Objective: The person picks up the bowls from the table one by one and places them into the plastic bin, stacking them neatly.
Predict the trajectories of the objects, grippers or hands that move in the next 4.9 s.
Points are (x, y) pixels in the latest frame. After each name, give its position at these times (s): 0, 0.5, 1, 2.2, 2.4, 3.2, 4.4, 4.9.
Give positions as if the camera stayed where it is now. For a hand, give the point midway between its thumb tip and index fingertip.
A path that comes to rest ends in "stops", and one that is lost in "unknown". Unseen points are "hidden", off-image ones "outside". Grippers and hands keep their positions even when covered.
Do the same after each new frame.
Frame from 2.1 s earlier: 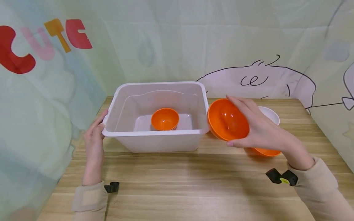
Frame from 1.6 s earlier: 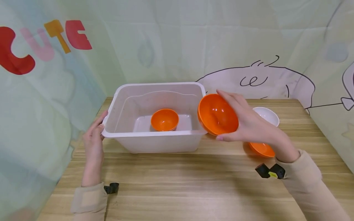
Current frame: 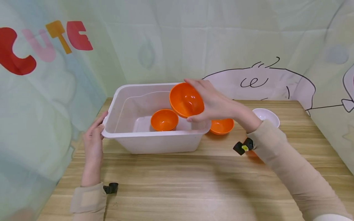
orange plastic bowl: (186, 101) (180, 98) (173, 98) (165, 107) (164, 109) (163, 111) (164, 117) (164, 119)
right hand: (179, 100) (173, 96) (167, 97) (156, 106) (155, 108) (153, 111) (153, 116) (153, 119)

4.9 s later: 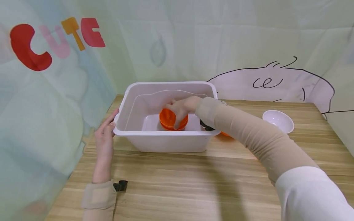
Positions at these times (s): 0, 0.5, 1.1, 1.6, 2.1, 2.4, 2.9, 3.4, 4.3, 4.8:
right hand: (162, 117) (162, 119) (163, 119) (162, 115) (161, 110) (161, 108) (161, 111) (162, 110) (168, 107) (177, 106)

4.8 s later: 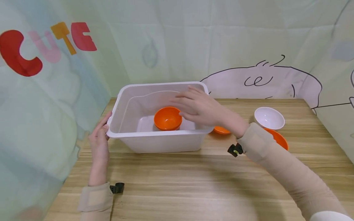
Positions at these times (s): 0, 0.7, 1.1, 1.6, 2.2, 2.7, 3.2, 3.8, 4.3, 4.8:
right hand: (169, 107) (186, 108) (196, 108) (208, 112) (220, 120) (229, 128) (240, 134) (248, 139) (254, 143) (257, 143)

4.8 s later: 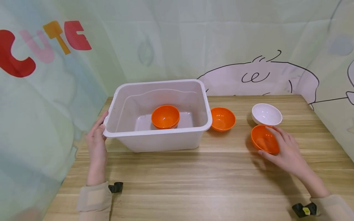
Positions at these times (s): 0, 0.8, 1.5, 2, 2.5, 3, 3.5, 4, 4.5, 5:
orange plastic bowl: (267, 139) (266, 139) (266, 139) (265, 139) (265, 140) (265, 140) (263, 139) (261, 138) (259, 138) (257, 133)
right hand: (254, 140) (256, 136) (254, 137) (254, 137) (254, 137) (254, 138) (252, 137) (251, 137) (249, 136) (247, 132)

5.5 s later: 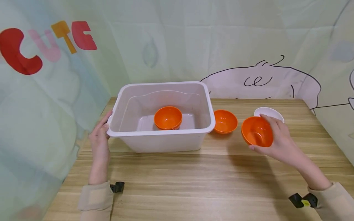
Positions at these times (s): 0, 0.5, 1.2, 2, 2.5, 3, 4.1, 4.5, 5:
orange plastic bowl: (257, 133) (254, 129) (250, 124) (247, 116) (243, 110) (236, 103) (217, 94) (210, 92) (199, 88)
right hand: (247, 130) (244, 127) (239, 122) (236, 115) (233, 109) (226, 102) (206, 92) (200, 90) (191, 86)

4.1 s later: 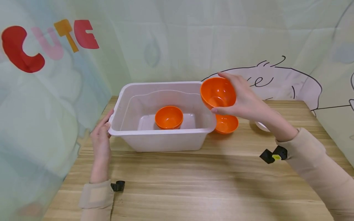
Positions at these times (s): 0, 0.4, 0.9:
orange plastic bowl: (218, 94) (211, 92) (201, 87)
right hand: (208, 92) (201, 89) (192, 85)

